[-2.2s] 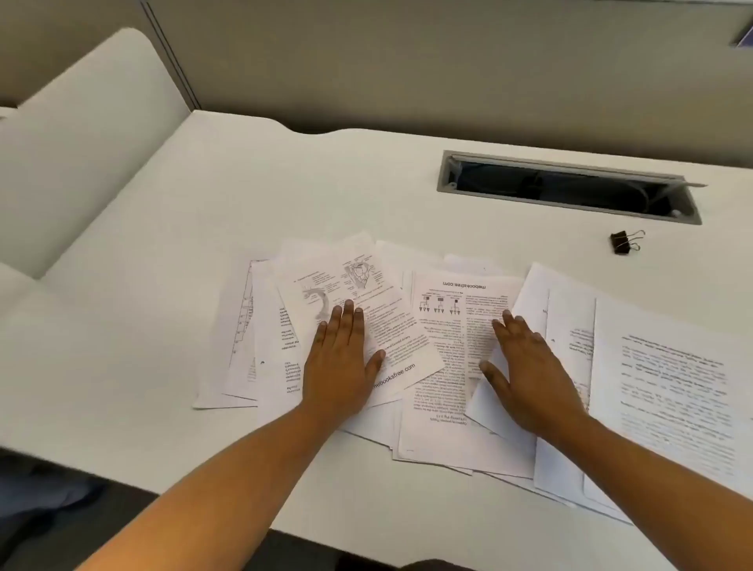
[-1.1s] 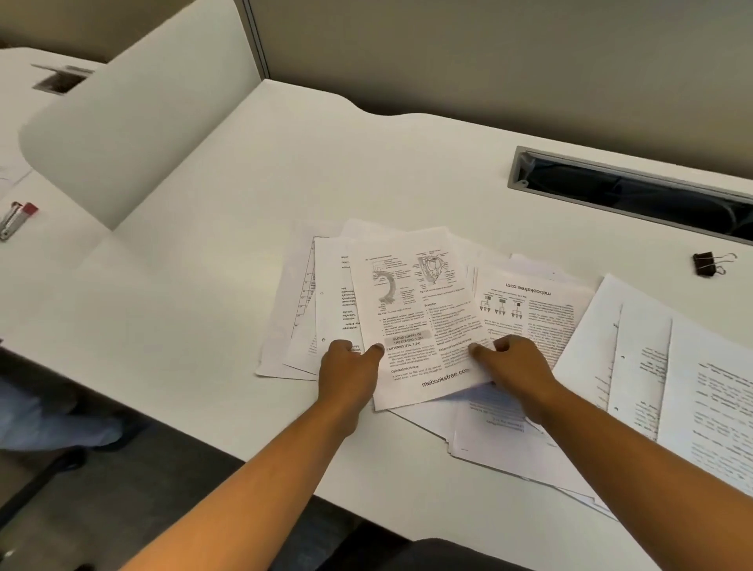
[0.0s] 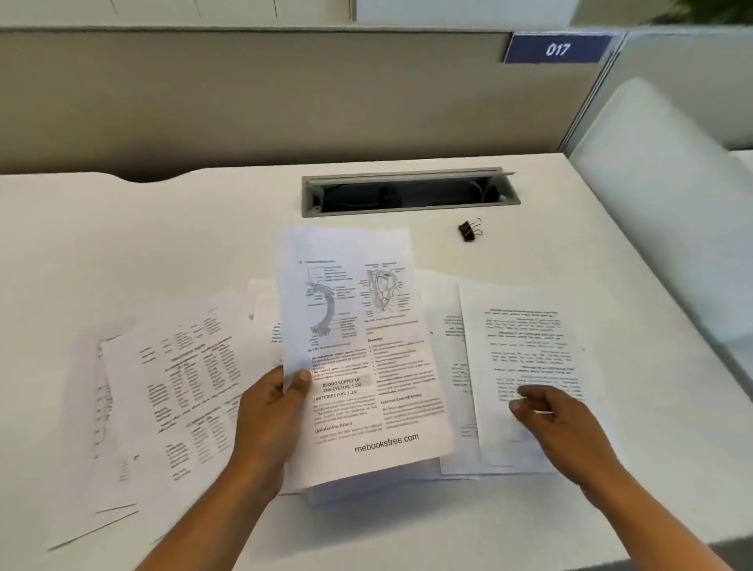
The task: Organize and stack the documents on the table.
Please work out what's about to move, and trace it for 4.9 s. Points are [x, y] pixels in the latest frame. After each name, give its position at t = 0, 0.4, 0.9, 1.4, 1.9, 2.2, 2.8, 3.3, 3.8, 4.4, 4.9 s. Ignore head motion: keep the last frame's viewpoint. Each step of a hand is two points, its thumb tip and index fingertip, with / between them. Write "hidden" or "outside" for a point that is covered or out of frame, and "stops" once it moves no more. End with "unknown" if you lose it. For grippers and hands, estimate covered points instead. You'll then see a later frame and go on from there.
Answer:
sheet with anatomy diagrams: [362, 353] [347, 368] [314, 372] [317, 367] [284, 341] hidden hidden hidden hidden hidden hidden
sheet with bold headings and short paragraphs: [527, 367] [537, 375] [541, 372] [537, 327] [395, 347] [381, 347] [378, 353] [380, 381] [395, 358] [391, 365] [407, 360]
sheet with word tables: [194, 400] [194, 400] [194, 400] [194, 400] [194, 400] [194, 400] [194, 400] [194, 400] [194, 400] [206, 394] [220, 385]
left hand: [303, 371]/[318, 368] [292, 389]/[305, 385] [261, 393]/[274, 390] [258, 388]/[272, 377] [306, 370]/[325, 373] [310, 378]/[326, 373] [298, 388]/[312, 374] [277, 406]/[284, 391] [202, 473]/[125, 505] [210, 464]/[157, 485] [129, 469]/[137, 457]
right hand: [513, 404]/[515, 393] [563, 423]/[620, 426] [600, 406]/[611, 408] [626, 367]/[615, 367] [477, 358]/[472, 362] [451, 362]/[432, 364] [442, 379]/[421, 383] [433, 397]/[420, 391] [437, 386]/[429, 374] [424, 374]/[424, 383] [452, 388]/[446, 384]

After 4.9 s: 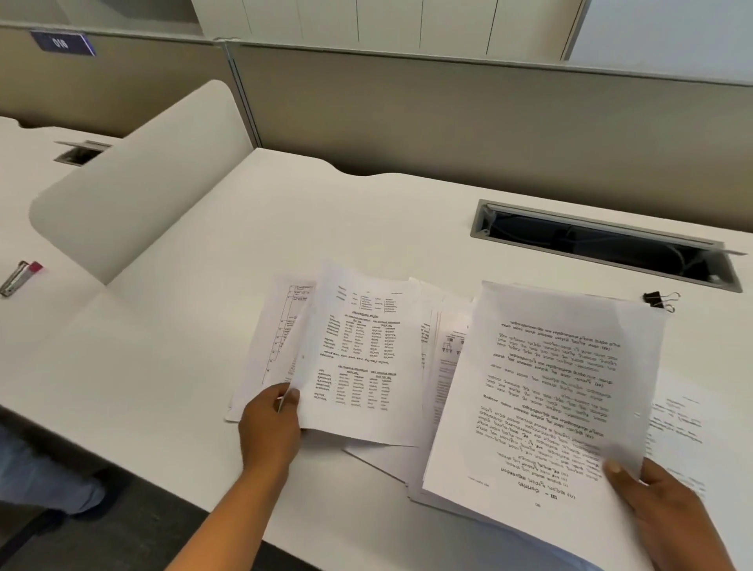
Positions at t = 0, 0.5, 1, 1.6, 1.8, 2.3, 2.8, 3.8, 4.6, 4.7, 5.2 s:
sheet with bold headings and short paragraphs: [551, 410] [570, 411] hidden hidden hidden hidden hidden hidden hidden hidden hidden
sheet with word tables: [365, 356] [437, 325] [534, 381] [541, 377] [534, 375] [532, 395] [530, 396] [539, 395] [531, 399] [569, 394] hidden
math question sheet: [261, 351] [261, 351] [261, 351] [261, 351] [261, 351] [261, 351] [261, 351] [272, 297] [383, 248] [433, 276] [528, 373]
left hand: [292, 390]/[297, 384] [338, 368]/[347, 366] [423, 395]/[432, 400] [459, 374]/[467, 374] [458, 374]/[463, 371] [368, 365]/[365, 370] [274, 392]/[233, 386] [220, 317]/[220, 321] [299, 287]/[303, 284] [341, 311]/[348, 308] [432, 366]/[442, 375]
right hand: [599, 462]/[591, 454] [594, 458]/[587, 446] [569, 432]/[560, 418] [591, 426]/[573, 406] [630, 402]/[589, 399] [587, 426]/[579, 435] [581, 418]/[576, 440] [599, 441]/[590, 448] [586, 433]/[573, 430] [586, 431]/[572, 428] [570, 419]/[563, 415]

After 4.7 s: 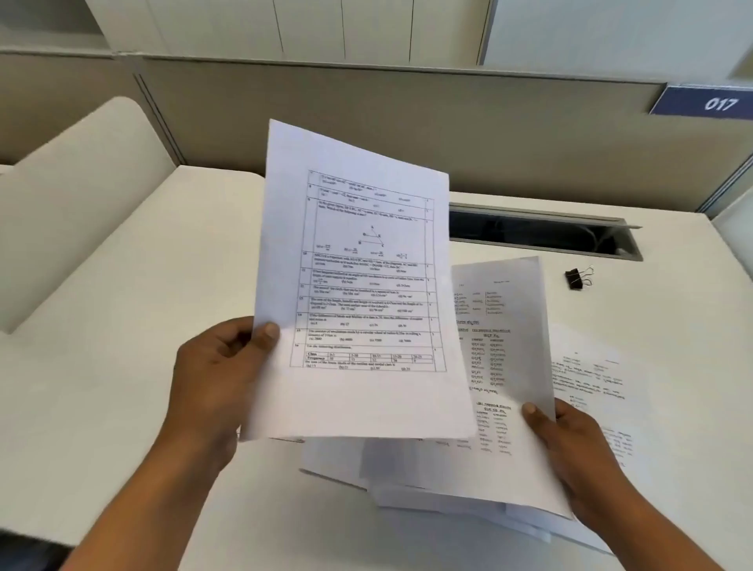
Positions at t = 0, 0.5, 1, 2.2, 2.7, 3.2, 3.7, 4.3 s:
math question sheet: [359, 283] [465, 363] [464, 364] [483, 338] [427, 355] [427, 364] [432, 367] [434, 375]
hole-punched printed text sheet: [598, 394] [598, 394] [598, 394] [598, 394] [598, 394] [596, 403] [600, 405] [600, 410]
left hand: [273, 329]/[279, 326] [374, 370]/[384, 378] [392, 361]/[403, 358] [428, 348]/[429, 338] [366, 367]/[371, 363] [365, 376]/[373, 373] [371, 376]/[375, 373] [372, 383]/[379, 379]
right hand: [524, 408]/[512, 407] [507, 400]/[500, 397] [518, 390]/[503, 385] [531, 378]/[520, 369] [550, 468]/[577, 432] [604, 461]/[660, 451] [619, 476]/[688, 482] [616, 474]/[688, 477]

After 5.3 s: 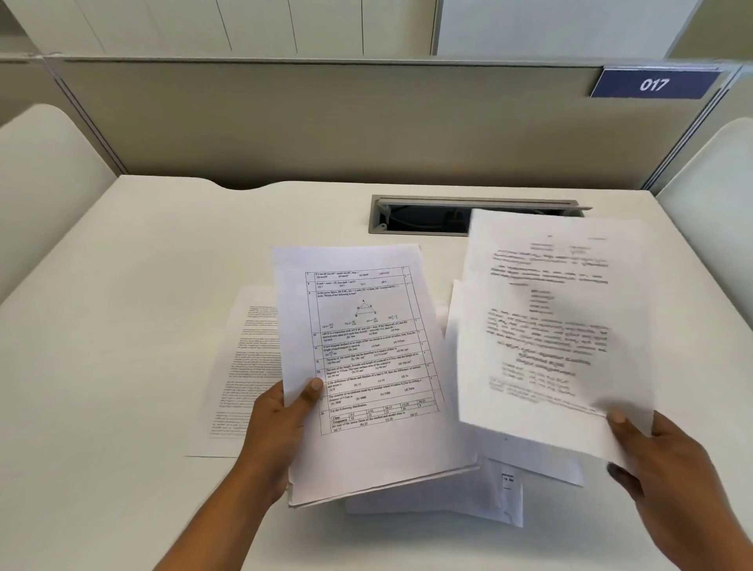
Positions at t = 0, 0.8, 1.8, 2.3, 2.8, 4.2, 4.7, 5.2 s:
math question sheet: [371, 367] [336, 306] hidden hidden hidden hidden hidden hidden
hole-punched printed text sheet: [555, 336] [429, 376] [422, 358] [416, 359] [359, 374] [352, 376] [338, 374] [343, 370]
sheet with printed list: [472, 342] [472, 342] [472, 342] [472, 342] [472, 342] [484, 358] [511, 344] [485, 337]
left hand: [321, 380]/[329, 374] [353, 365]/[371, 365] [369, 375]/[376, 355] [367, 378]/[374, 368] [315, 399]/[324, 387] [308, 396]/[314, 385] [300, 396]/[307, 384] [320, 387]/[328, 373]
right hand: [608, 413]/[597, 409] [525, 361]/[493, 353] [525, 341]/[487, 351] [514, 348]/[487, 350] [520, 423]/[584, 439] [491, 418]/[534, 425] [574, 399]/[566, 397] [555, 400]/[530, 400]

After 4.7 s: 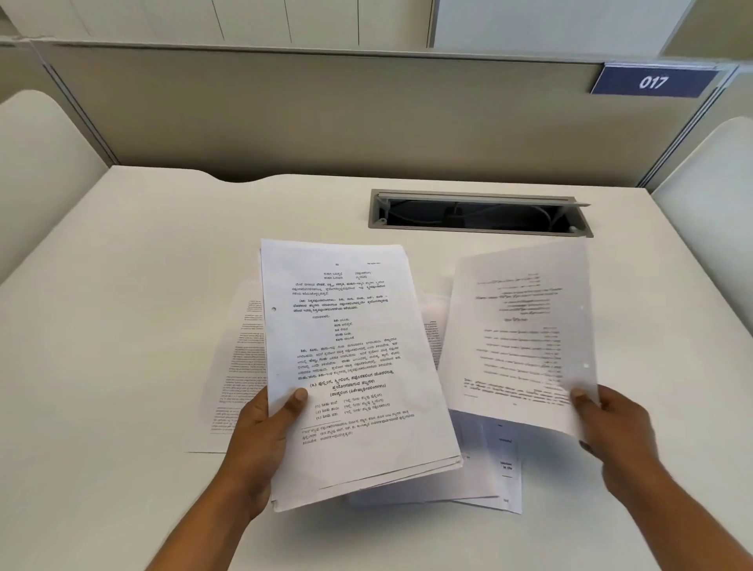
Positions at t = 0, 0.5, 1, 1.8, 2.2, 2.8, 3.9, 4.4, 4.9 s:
sheet with printed list: [520, 338] [500, 329] [417, 368] [439, 366] [437, 371] [456, 378] [463, 384] [493, 371] [465, 363]
sheet of dense printed text: [238, 365] [238, 365] [238, 365] [238, 365] [238, 365] [239, 359] [246, 350] [210, 333] [244, 258]
left hand: [304, 390]/[312, 378] [325, 381]/[333, 367] [342, 364]/[367, 366] [367, 367]/[388, 365] [273, 376]/[240, 367] [266, 420]/[199, 418] [256, 328]/[249, 336] [166, 316]/[173, 317] [178, 277]/[195, 283]
right hand: [577, 393]/[568, 391] [560, 393]/[536, 393] [500, 386]/[486, 367] [499, 381]/[483, 382] [509, 400]/[494, 392] [527, 415]/[514, 406] [544, 419]/[530, 416] [543, 415]/[532, 415] [517, 394]/[504, 394]

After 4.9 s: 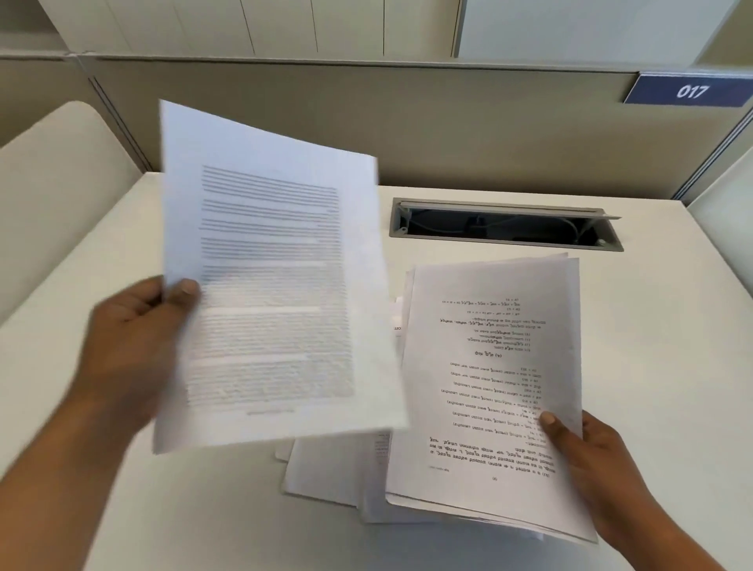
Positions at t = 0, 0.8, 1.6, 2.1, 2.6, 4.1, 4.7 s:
sheet of dense printed text: [277, 283] [458, 368] [487, 321] [498, 359] [470, 412] [463, 419] [456, 416]
sheet of handwritten notes: [308, 371] [308, 371] [308, 371] [308, 371] [308, 371] [281, 364] [285, 337]
left hand: [206, 287]/[222, 293] [400, 346]/[406, 338] [423, 325]/[422, 306] [384, 311]/[389, 307] [321, 402]/[291, 392] [240, 358]/[243, 364] [213, 364]/[217, 361]
right hand: [541, 416]/[527, 415] [558, 364]/[514, 377] [501, 357]/[508, 326] [543, 366]/[532, 375] [506, 421]/[499, 421] [505, 425]/[499, 424] [497, 417]/[491, 415]

